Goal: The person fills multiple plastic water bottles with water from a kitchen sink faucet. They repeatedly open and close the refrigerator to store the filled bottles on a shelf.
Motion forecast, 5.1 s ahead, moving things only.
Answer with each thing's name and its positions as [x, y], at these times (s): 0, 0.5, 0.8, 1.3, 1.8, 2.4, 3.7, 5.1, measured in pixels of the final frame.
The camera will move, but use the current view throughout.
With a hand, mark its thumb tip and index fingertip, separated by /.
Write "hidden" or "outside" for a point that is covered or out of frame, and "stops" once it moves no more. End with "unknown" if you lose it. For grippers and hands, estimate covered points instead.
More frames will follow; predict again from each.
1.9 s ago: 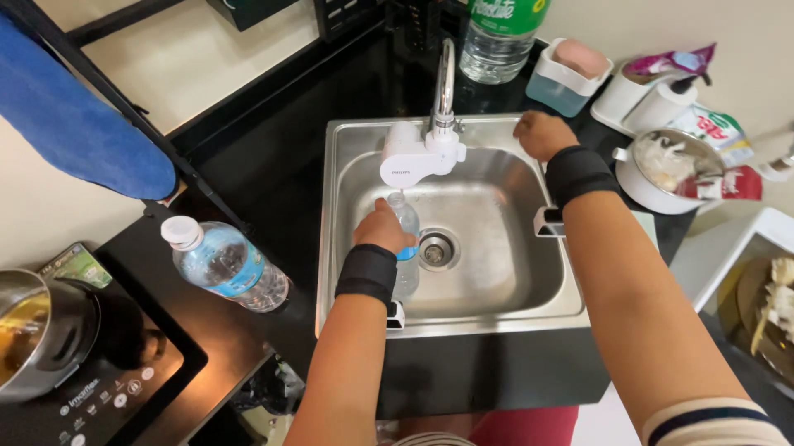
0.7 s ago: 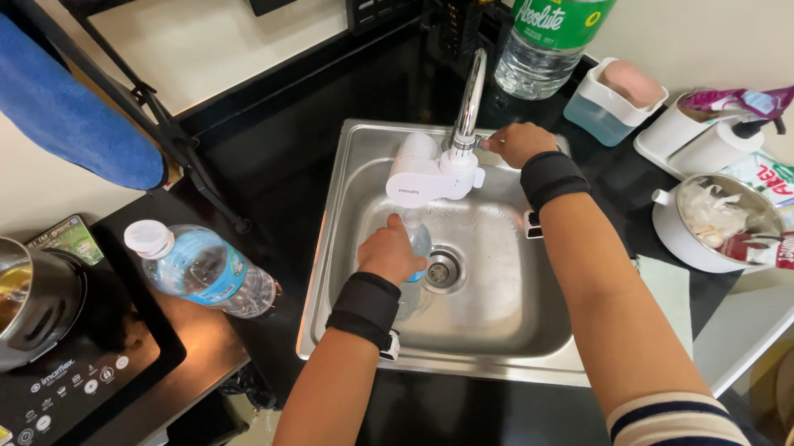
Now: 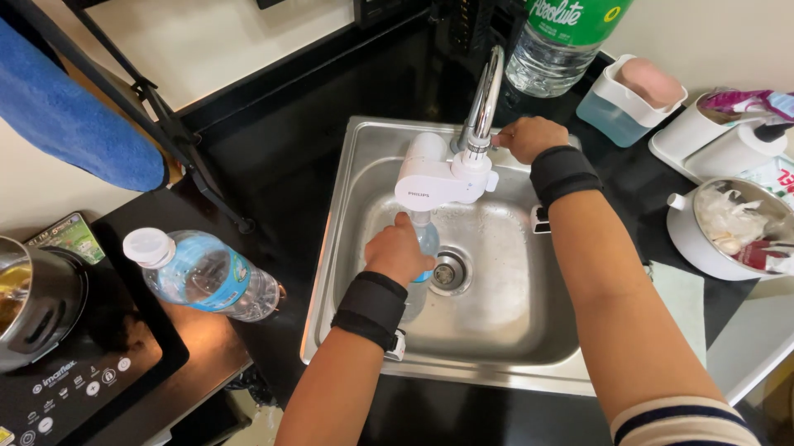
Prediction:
small clear bottle with light blue label: [422, 263] [420, 268] [416, 265] [410, 279] [409, 291] stops
left hand: [431, 266]/[398, 225] [424, 277]/[404, 229] [419, 279]/[402, 225] [419, 288]/[406, 229] [422, 296]/[403, 263] [422, 298]/[405, 260] [422, 299]/[406, 258] [422, 300]/[404, 264]
right hand: [492, 141]/[498, 137] [499, 134]/[506, 134] [529, 144]/[534, 138] [492, 246]/[475, 219] [427, 275]/[408, 257] [434, 272]/[407, 258] [433, 272]/[406, 261] [412, 264]/[420, 247]

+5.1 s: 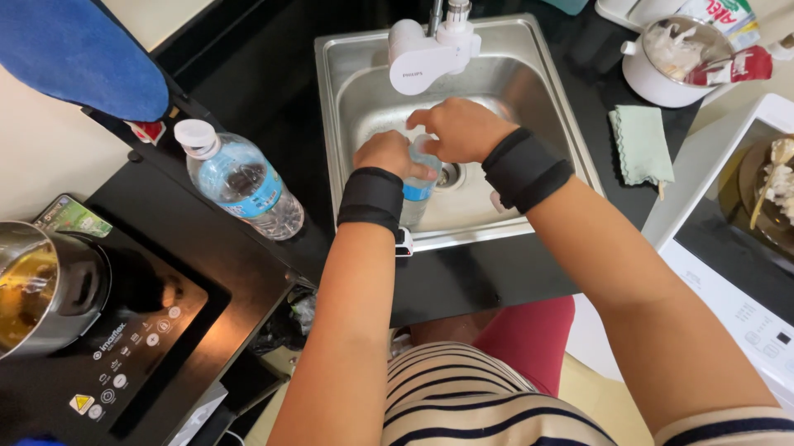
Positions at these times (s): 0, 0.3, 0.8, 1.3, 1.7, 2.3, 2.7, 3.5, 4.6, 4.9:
small clear bottle with light blue label: [418, 183] [418, 186] [421, 184] [425, 183] [420, 173] [367, 164] [327, 441] outside outside outside
left hand: [433, 182]/[406, 157] [433, 182]/[404, 149] [436, 180]/[411, 146] [443, 180]/[412, 150] [439, 135]/[422, 109] [351, 92]/[316, 81] [287, 397]/[252, 423] outside outside outside
right hand: [418, 143]/[420, 127] [432, 153]/[423, 141] [430, 162]/[424, 141] [433, 160]/[431, 133] [480, 178]/[480, 131] [519, 272]/[503, 238] [501, 324]/[481, 301] [411, 402]/[401, 379] outside outside

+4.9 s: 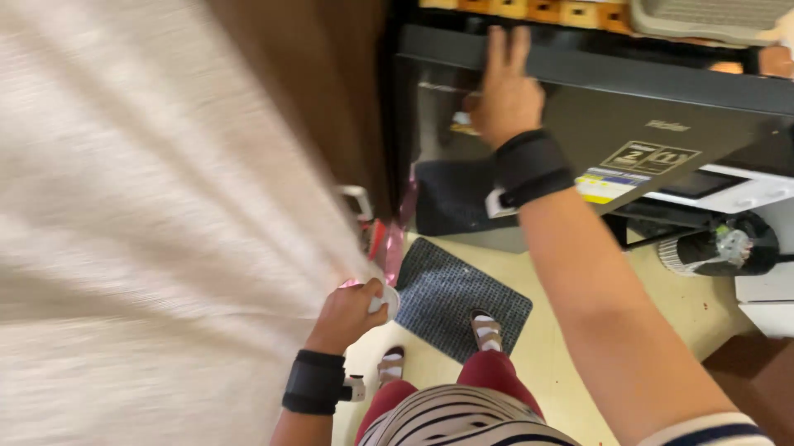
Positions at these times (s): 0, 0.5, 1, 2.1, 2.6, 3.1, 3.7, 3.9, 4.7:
small clear bottle with light blue label: [383, 301] [349, 315] [352, 334] [325, 343] [356, 310] [363, 266] [346, 267] [354, 269] [447, 168]
dark refrigerator door: [577, 142] [573, 166] [549, 247] [672, 343] stops
clear plastic freezer flap: hidden hidden [475, 118] [475, 118] [475, 118] [485, 101] [479, 112] [511, 155] [610, 199]
left hand: [387, 308]/[380, 292] [363, 317]/[360, 302] [356, 327]/[352, 313] [338, 333]/[332, 319] [366, 318]/[364, 301] [361, 300]/[354, 290] [350, 298]/[343, 289] [361, 293]/[355, 281] [443, 204]/[436, 191]
right hand: [469, 105]/[505, 26] [482, 162]/[519, 96] [466, 413]/[514, 350] [453, 421]/[475, 406] [438, 221]/[454, 193] [422, 103]/[432, 94] [412, 155]/[428, 135] [432, 251]/[452, 234] [444, 235]/[447, 222]

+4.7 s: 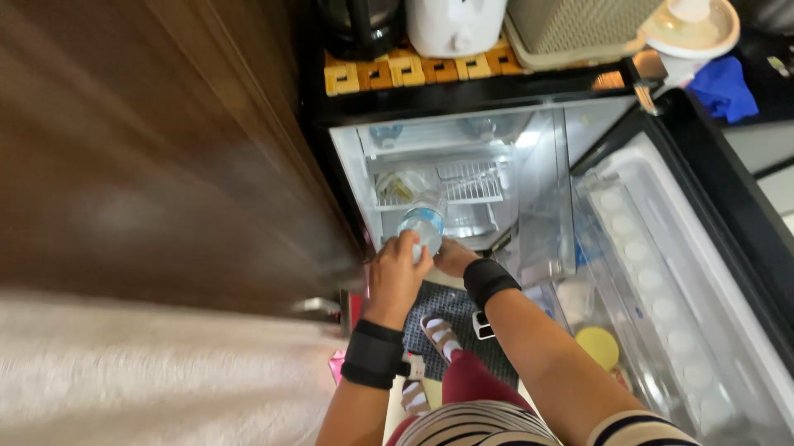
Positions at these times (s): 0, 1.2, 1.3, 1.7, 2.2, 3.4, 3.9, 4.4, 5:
small clear bottle with light blue label: [423, 223] hidden hidden hidden [471, 97] stops
small clear bottle with dark blue label: [507, 325] [507, 325] [507, 325] [507, 325] [507, 325] hidden hidden [445, 379] [392, 379]
dark refrigerator door: [670, 285] [670, 285] [670, 285] [670, 285] [670, 285] [517, 288] [559, 296] [549, 279] [472, 214]
blue and white bottle cap: [500, 319] [500, 319] [500, 319] [500, 319] [500, 319] hidden hidden [437, 378] [385, 373]
left hand: [425, 247]/[414, 238] [426, 177]/[422, 164] [424, 172]/[420, 158] [419, 204]/[427, 190] [427, 270]/[435, 265] [525, 339]/[521, 332] [506, 352]/[501, 338] [435, 381]/[438, 369] [384, 379]/[388, 367]
right hand: [426, 258]/[423, 244] [445, 161]/[446, 159] [448, 164]/[450, 163] [445, 215]/[439, 200] [464, 290]/[451, 278] outside [578, 431]/[585, 430] [506, 430]/[515, 424] [462, 391]/[453, 347]

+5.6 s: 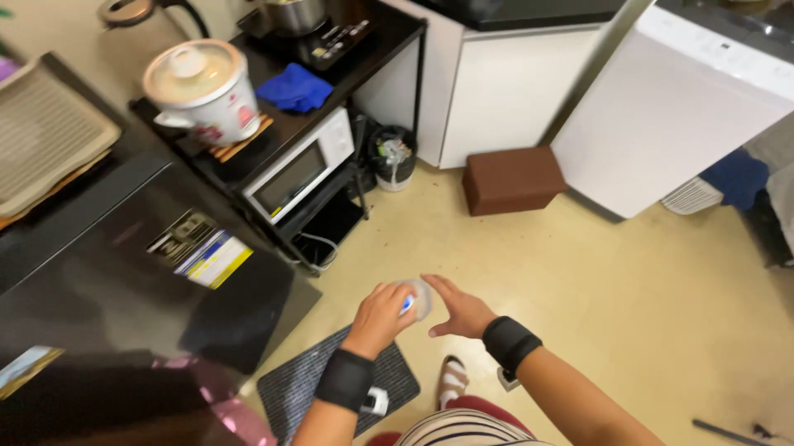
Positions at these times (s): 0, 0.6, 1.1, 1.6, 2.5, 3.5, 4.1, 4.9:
small clear bottle with dark blue label: [413, 301] [508, 159] [510, 46] outside outside [507, 19] stops
blue and white bottle cap: [406, 304] [505, 141] [517, 23] outside outside outside hidden hidden
left hand: [415, 311]/[412, 294] [516, 146]/[508, 110] [516, 46]/outside outside outside [510, 12]/outside [507, 14]/outside outside
right hand: [432, 337]/[425, 276] [503, 179]/[519, 135] [512, 58]/[524, 18] outside outside outside outside outside

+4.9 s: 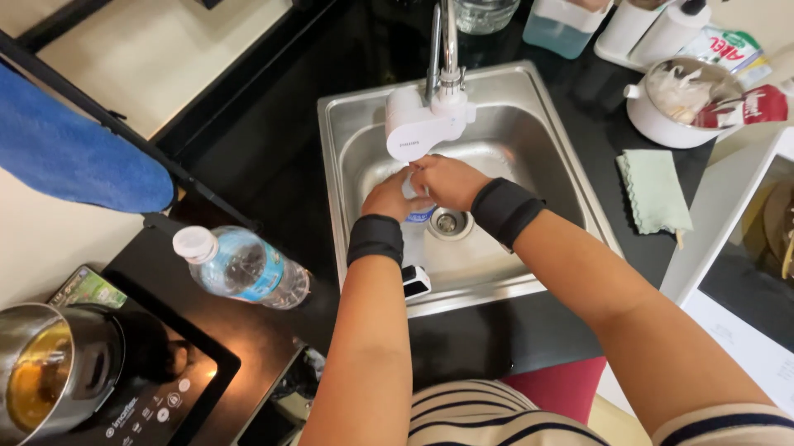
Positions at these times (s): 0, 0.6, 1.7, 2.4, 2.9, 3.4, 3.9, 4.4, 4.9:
right hand: [429, 197]/[426, 192] [480, 79]/[481, 61] [465, 84]/[463, 83] stops

